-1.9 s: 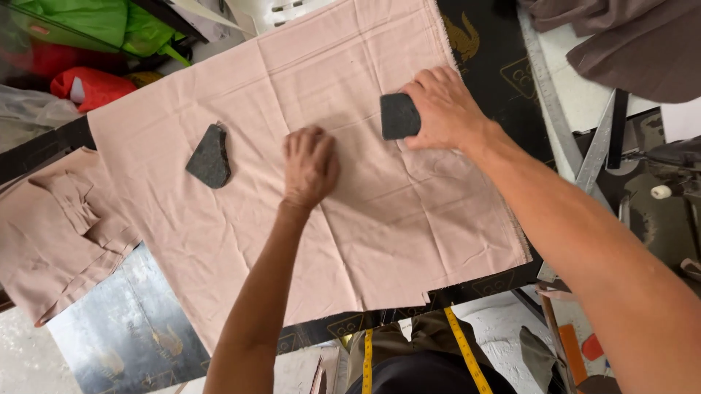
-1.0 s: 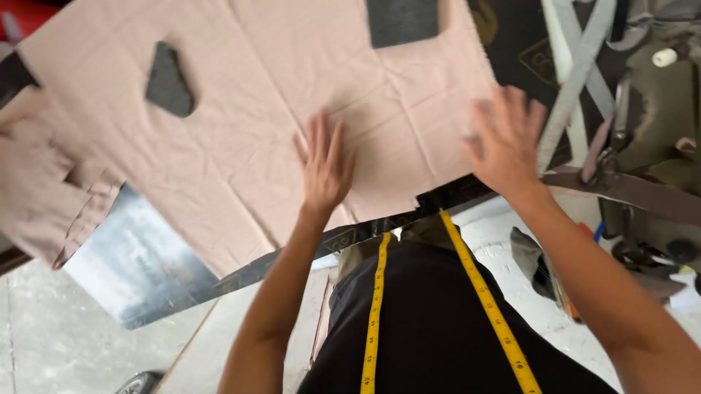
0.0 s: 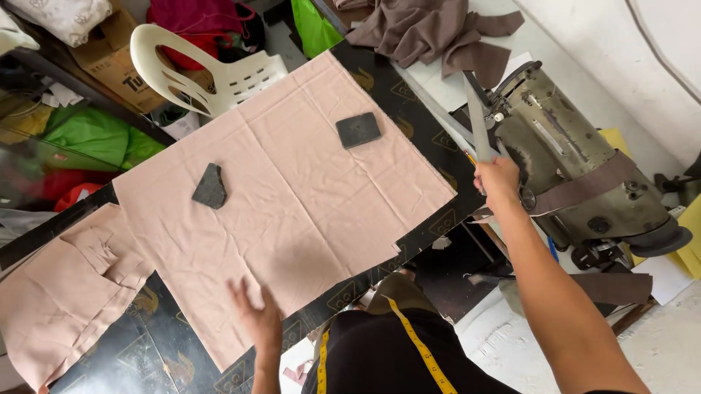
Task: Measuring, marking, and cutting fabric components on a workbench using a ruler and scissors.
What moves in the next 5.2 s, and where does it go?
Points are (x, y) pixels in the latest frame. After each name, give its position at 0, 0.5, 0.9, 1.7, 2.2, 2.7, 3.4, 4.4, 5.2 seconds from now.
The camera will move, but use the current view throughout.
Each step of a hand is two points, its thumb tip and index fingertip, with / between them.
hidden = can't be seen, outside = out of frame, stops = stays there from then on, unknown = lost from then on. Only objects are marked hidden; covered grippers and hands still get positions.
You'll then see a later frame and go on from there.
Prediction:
rectangular dark stone weight: (358, 130) (358, 130) (358, 130) (358, 130) (358, 130) (358, 130) (358, 130) (345, 130) (341, 135)
metal L-square ruler: (479, 126) (532, 103) (576, 131) (582, 107) (467, 136) (393, 204) (407, 211) stops
orange pencil: (471, 160) (471, 160) (471, 160) (471, 160) (471, 160) (471, 160) (475, 156) (428, 164) (459, 189)
left hand: (264, 288)/(245, 278) (366, 222)/(363, 200) (395, 205)/(393, 184) (437, 117)/(430, 116) (440, 40)/(463, 36) (362, 232)/(356, 214) (370, 190)/(358, 171) (352, 154)/(338, 132) (388, 228)/(385, 228)
right hand: (478, 174)/(486, 169) (506, 191)/(522, 173) (571, 222)/(587, 192) (700, 186)/(681, 147) (487, 255)/(490, 234) (481, 181)/(488, 165) (478, 164)/(482, 160) (417, 176)/(428, 169) (457, 195)/(452, 182)

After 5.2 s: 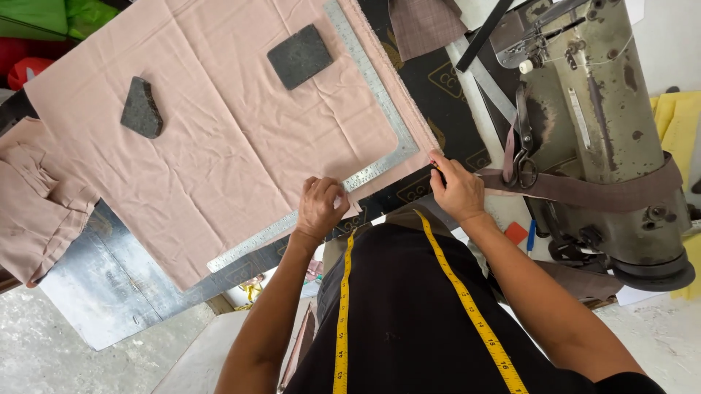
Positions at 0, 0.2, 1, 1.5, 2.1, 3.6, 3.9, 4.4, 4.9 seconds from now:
orange pencil: (435, 165) (436, 163) (436, 161) (436, 160) (431, 159) (414, 172) (419, 166) (427, 162) (429, 163)
left hand: (345, 192)/(340, 194) (352, 195)/(343, 182) (361, 192)/(354, 179) (235, 269)/(214, 260) (262, 252)/(249, 246) (234, 260)/(214, 250) (311, 215)/(296, 204) (320, 203)/(307, 196) (322, 202)/(309, 195)
right hand: (433, 170)/(430, 153) (433, 170)/(431, 152) (428, 169)/(425, 151) (426, 164)/(429, 143) (419, 166)/(427, 142) (416, 173)/(410, 157) (415, 171)/(414, 153) (422, 167)/(423, 151) (424, 168)/(425, 151)

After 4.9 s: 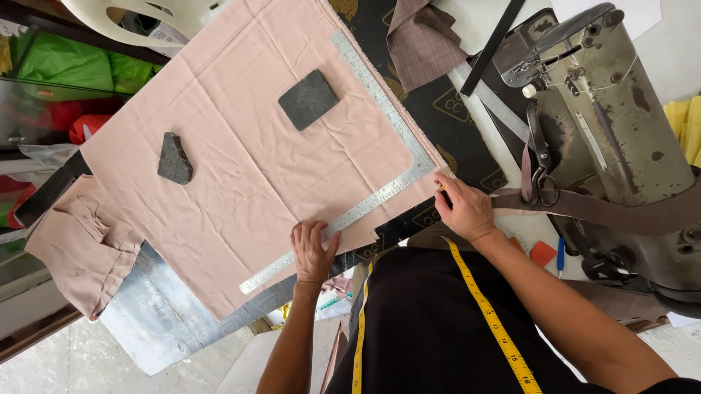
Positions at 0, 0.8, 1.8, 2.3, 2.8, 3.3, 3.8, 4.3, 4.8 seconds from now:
metal L-square ruler: (383, 195) (381, 195) (387, 186) (387, 185) (388, 184) (384, 185) (376, 199) (374, 200) (407, 170)
left hand: (339, 232)/(326, 226) (340, 234)/(327, 235) (327, 14)/(328, 16) (327, 16)/(327, 15) (324, 8)/(325, 12) (331, 86)/(327, 72) (327, 250)/(316, 242) (322, 246)/(310, 237) (376, 196)/(392, 184)
right hand: (437, 193)/(435, 177) (436, 194)/(433, 176) (434, 185)/(432, 167) (433, 185)/(432, 167) (434, 185)/(432, 167) (435, 185)/(434, 169) (444, 193)/(440, 173) (435, 195)/(434, 176) (447, 190)/(447, 188)

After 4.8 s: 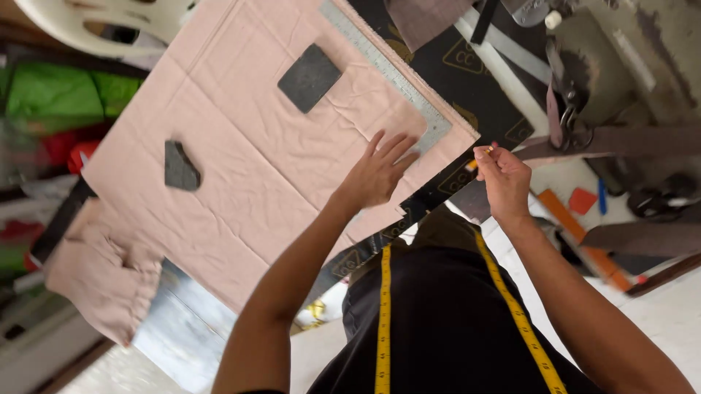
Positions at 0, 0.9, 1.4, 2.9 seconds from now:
metal L-square ruler: (429, 137) (405, 157) (395, 169) (350, 211)
orange pencil: (478, 161) (454, 122) (442, 142) (364, 222)
left hand: (401, 171)/(416, 154) (382, 181)/(422, 141) (369, 190)/(422, 142) (290, 270)/(320, 244)
right hand: (477, 151)/(475, 150) (459, 120)/(452, 128) (438, 142)/(441, 133) (356, 220)/(356, 216)

